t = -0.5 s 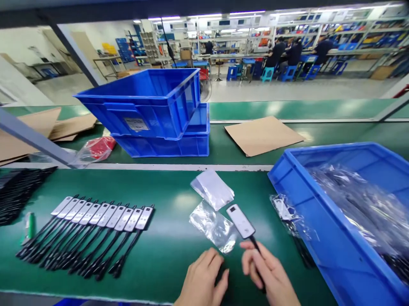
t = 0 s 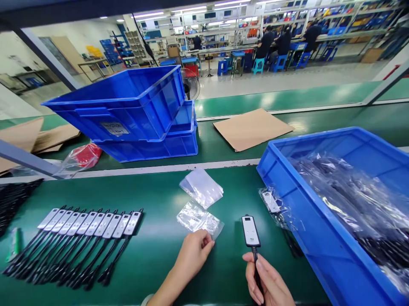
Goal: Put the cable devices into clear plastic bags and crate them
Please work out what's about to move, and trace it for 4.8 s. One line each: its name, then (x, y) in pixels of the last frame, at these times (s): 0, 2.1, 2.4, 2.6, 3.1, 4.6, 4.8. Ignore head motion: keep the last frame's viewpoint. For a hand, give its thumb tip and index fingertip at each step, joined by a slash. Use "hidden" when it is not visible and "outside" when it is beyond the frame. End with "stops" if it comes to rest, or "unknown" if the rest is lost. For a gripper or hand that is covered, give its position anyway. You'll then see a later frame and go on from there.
white-faced device with black cable: (252, 237) hidden hidden (220, 251) (218, 248) (223, 254) (223, 249)
clear plastic bag: (201, 221) (199, 232) (204, 225) (205, 224) (203, 239) (220, 252) (222, 249)
left hand: (212, 242)/(211, 247) (212, 248)/(213, 251) (210, 247)/(212, 251) (215, 252)/(216, 257) (217, 262)/(218, 268) (216, 241)/(215, 248) (216, 241)/(216, 248)

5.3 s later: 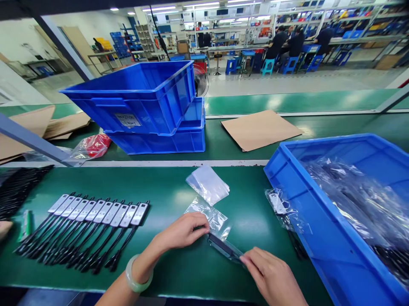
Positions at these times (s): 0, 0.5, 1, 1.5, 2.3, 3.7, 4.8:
white-faced device with black cable: (225, 248) (264, 216) (268, 201) stops
white-faced device with black cable: (137, 218) (137, 219) (137, 219) (195, 221) (240, 230) hidden (225, 250)
clear plastic bag: (225, 248) (264, 216) (268, 201) stops
clear plastic bag: (208, 216) (208, 216) (208, 216) (208, 216) (207, 218) (217, 226) (229, 252)
left hand: (209, 229)/(207, 235) (162, 209)/(159, 211) (125, 245)/(122, 249) (195, 253)/(194, 258) (220, 238)/(218, 246) (227, 245)/(226, 252) (223, 240)/(223, 243)
right hand: (245, 259)/(248, 271) (274, 224)/(272, 226) (257, 221)/(258, 210) (199, 237)/(192, 237) (241, 251)/(233, 254) unknown

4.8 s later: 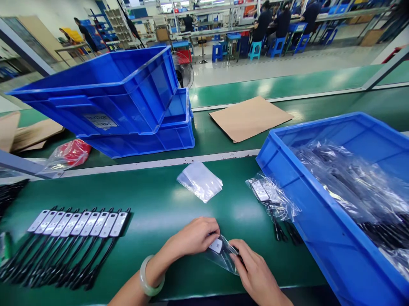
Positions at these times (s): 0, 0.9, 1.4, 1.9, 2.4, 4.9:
white-faced device with black cable: (220, 249) (230, 246) (240, 239) (260, 213) (261, 221) hidden
clear plastic bag: (222, 253) (230, 247) (241, 239) (261, 213) (260, 219) hidden
bunch of bagged cable devices: (279, 201) (279, 201) (273, 195) (274, 193) (272, 192) hidden
left hand: (218, 237)/(218, 240) (226, 242)/(225, 245) (230, 232)/(227, 237) (252, 205)/(251, 208) (247, 208)/(251, 213) unknown
right hand: (236, 256)/(228, 246) (239, 252)/(235, 238) (276, 200)/(275, 193) (271, 202)/(268, 207) (284, 200)/(286, 196) unknown

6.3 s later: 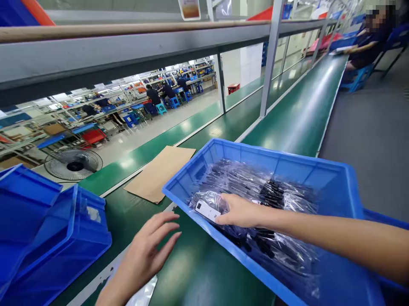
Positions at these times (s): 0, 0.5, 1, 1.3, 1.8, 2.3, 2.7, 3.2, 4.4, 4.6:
bunch of bagged cable devices: (216, 212) (259, 212) (228, 225) (217, 223) (212, 217) hidden hidden hidden hidden hidden
left hand: (177, 234)/(181, 228) (219, 218)/(248, 193) (224, 212)/(250, 195) (223, 210)/(250, 196) (215, 199)/(236, 182) (213, 217)/(204, 225) (213, 193)/(213, 191) (228, 169)/(229, 168) (227, 156)/(230, 153) (226, 156)/(229, 153)
right hand: (218, 220)/(217, 207) (267, 220)/(253, 202) (239, 234)/(233, 225) (230, 232)/(218, 216) (231, 241)/(212, 230) (250, 230)/(253, 234) (243, 204)/(250, 202) (263, 159)/(264, 163) (256, 162)/(257, 167) (253, 165)/(258, 171)

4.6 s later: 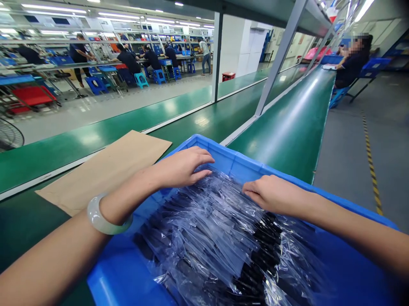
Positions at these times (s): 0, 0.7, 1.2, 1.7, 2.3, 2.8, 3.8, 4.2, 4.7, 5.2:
right hand: (247, 191)/(252, 198) (249, 191)/(252, 196) (246, 195)/(248, 201) (240, 205)/(245, 211) (240, 220)/(247, 221) (248, 208)/(249, 212) (236, 233)/(241, 233) (248, 254)/(247, 253) (258, 230)/(253, 231) (239, 242)/(242, 243)

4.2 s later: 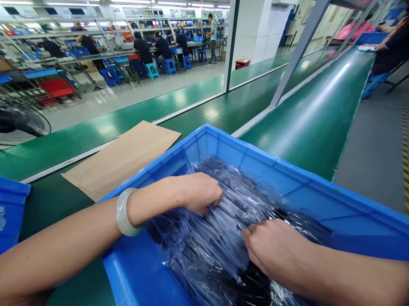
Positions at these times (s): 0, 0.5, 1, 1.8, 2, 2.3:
left hand: (207, 206)/(210, 207) (210, 195)/(209, 199) (213, 212)/(218, 206) (212, 207)/(211, 213) (212, 205)/(212, 211) (211, 226)/(217, 222)
right hand: (255, 248)/(254, 247) (267, 226)/(262, 227) (246, 236)/(250, 237) (251, 240)/(253, 247) (248, 235)/(253, 241) (240, 246)/(243, 247)

